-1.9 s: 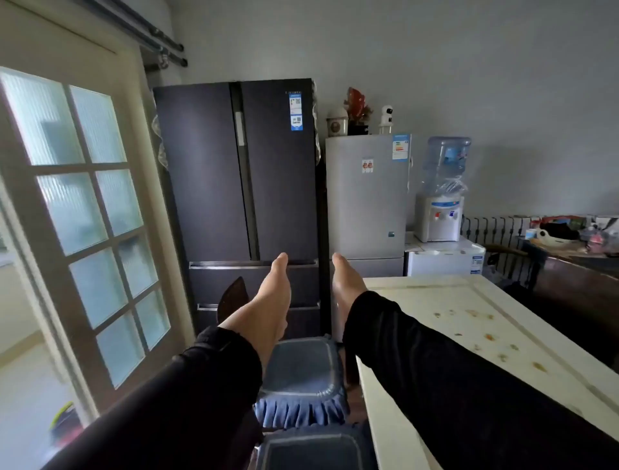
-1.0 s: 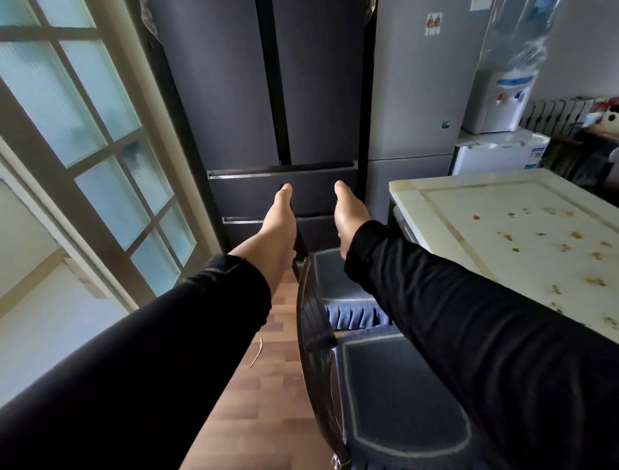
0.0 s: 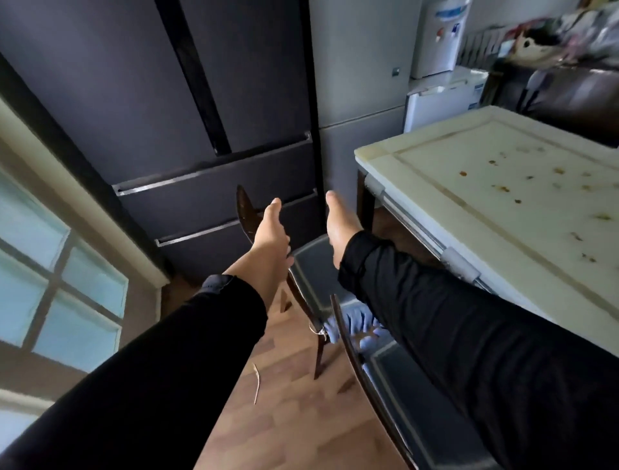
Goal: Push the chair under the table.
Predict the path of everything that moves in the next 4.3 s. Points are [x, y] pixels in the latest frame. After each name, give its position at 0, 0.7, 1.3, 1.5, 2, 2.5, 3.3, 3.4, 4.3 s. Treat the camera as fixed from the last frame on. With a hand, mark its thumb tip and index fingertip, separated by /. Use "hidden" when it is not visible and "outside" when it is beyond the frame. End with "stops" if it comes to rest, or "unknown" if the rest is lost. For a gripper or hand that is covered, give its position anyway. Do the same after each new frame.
wooden chair with blue cushion: [309, 281] [309, 281] [309, 281] [309, 281] [309, 281] [327, 281] [337, 274] [341, 272] [362, 253]
left hand: [284, 200]/[286, 227] [271, 173]/[275, 192] [291, 163]/[295, 179] [287, 175]/[292, 190] [265, 198]/[274, 210] [245, 230]/[255, 236] [262, 221]/[270, 230] [268, 218]/[276, 227] [320, 195]/[329, 202]
right hand: [328, 192]/[329, 215] [308, 169]/[313, 190] [325, 167]/[330, 188] [313, 184]/[320, 206] [289, 208]/[283, 214] [254, 230]/[271, 235] [276, 241]/[281, 246] [282, 237]/[287, 243] [337, 209]/[340, 215]

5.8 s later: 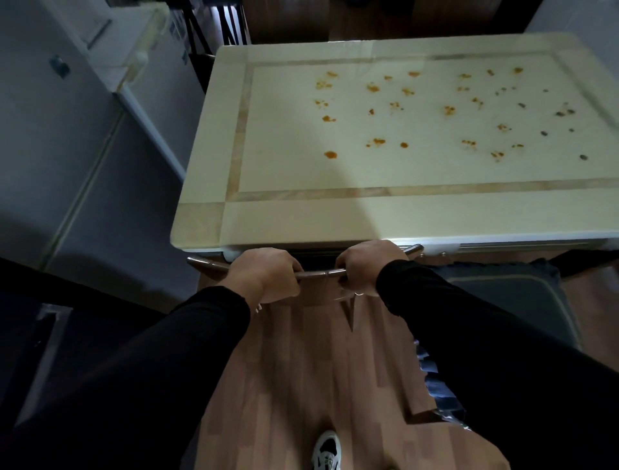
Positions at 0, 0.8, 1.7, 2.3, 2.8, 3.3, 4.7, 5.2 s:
wooden chair with blue cushion: [314, 286] [313, 278] [293, 269] stops
wooden chair with blue cushion: [513, 310] [513, 310] [513, 310] [513, 310] [513, 310] [513, 310] outside outside
left hand: [293, 285]/[306, 275] [279, 272]/[273, 252] outside/[613, 298] outside outside outside outside outside
right hand: [342, 280]/[341, 274] [354, 290]/[366, 229] outside outside outside outside outside outside

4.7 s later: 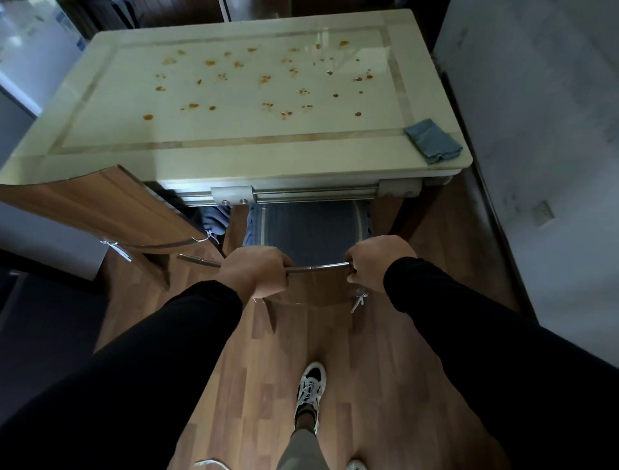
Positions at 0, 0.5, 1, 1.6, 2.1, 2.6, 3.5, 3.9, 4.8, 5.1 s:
wooden chair with blue cushion: [314, 264] [312, 233] [308, 207] [302, 191] [312, 179] [290, 155] hidden hidden hidden hidden
left hand: [277, 274]/[288, 279] [276, 218]/[290, 220] [280, 190]/[289, 188] [275, 179]/[289, 178] [279, 182]/[285, 185] [434, 87]/[430, 96] outside/[520, 17] outside/[505, 7] outside outside
right hand: [347, 271]/[350, 267] [337, 218]/[340, 214] [332, 188]/[336, 186] [329, 181]/[336, 175] [361, 185]/[369, 147] [447, 115]/[458, 107] outside/[573, 21] outside outside outside

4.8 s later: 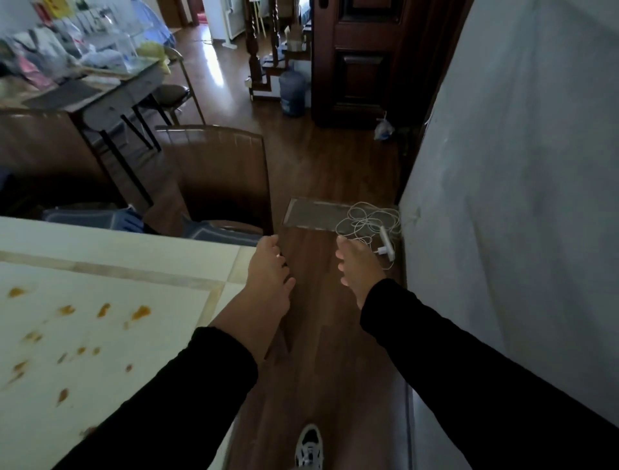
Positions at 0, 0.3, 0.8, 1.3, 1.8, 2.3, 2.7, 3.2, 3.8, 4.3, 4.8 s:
left hand: [280, 237]/[282, 246] [295, 163]/[301, 164] [289, 103]/[291, 114] [259, 89]/[264, 87] [229, 75]/[234, 74] [187, 70]/[189, 71] [142, 68]/[144, 67] [90, 63]/[94, 63] [44, 73]/[43, 72] [18, 95]/[17, 94] [30, 102]/[31, 112]
right hand: [338, 234]/[333, 245] [339, 166]/[334, 179] [319, 103]/[316, 119] [293, 81]/[292, 93] [253, 64]/[255, 79] [204, 53]/[203, 61] [155, 54]/[162, 69] [101, 42]/[104, 49] [38, 57]/[45, 61] outside/[5, 86] [21, 112]/[15, 125]

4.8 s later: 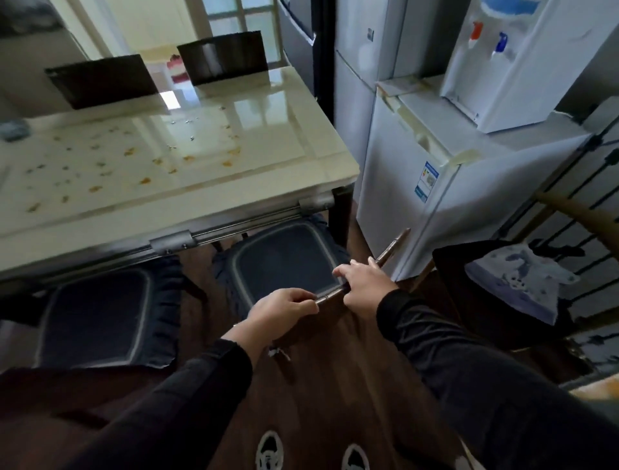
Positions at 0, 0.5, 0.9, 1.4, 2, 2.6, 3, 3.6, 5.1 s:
wooden chair with blue cushion: [305, 279] [302, 284] [296, 283] [295, 273] [291, 254] [290, 243] [293, 243] [277, 238] [271, 238]
left hand: [322, 306]/[321, 300] [306, 313]/[310, 301] [300, 300]/[303, 291] [284, 271]/[286, 262] [265, 222]/[267, 216] [256, 202]/[262, 198] [257, 202]/[262, 198] [241, 191]/[239, 182] outside
right hand: [354, 295]/[334, 274] [355, 271]/[347, 275] [353, 265]/[346, 270] [332, 240]/[324, 245] [310, 203]/[301, 205] [305, 187]/[295, 190] [304, 188]/[296, 190] [257, 192]/[253, 176] outside

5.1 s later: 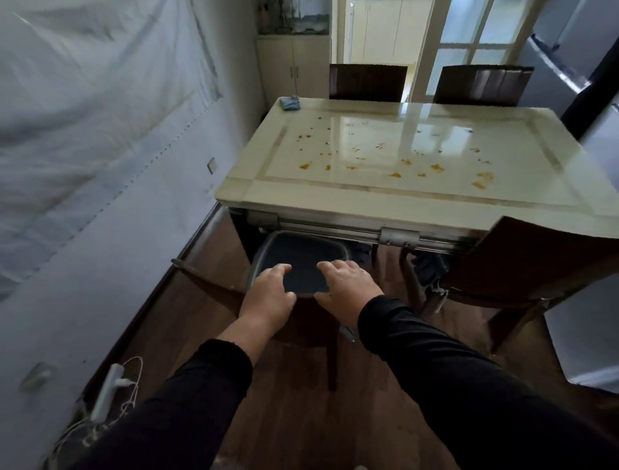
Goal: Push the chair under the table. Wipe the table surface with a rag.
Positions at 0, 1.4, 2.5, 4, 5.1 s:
wooden chair with blue cushion: [300, 296] [289, 284] [297, 235] [233, 180] hidden
left hand: [290, 291]/[289, 261] [245, 261]/[259, 265] [271, 204]/[281, 205] [226, 130]/[232, 134] [255, 107]/[261, 109]
right hand: [314, 292]/[320, 263] [287, 274]/[303, 274] [308, 208]/[315, 208] [244, 130]/[254, 132] [266, 106]/[276, 113]

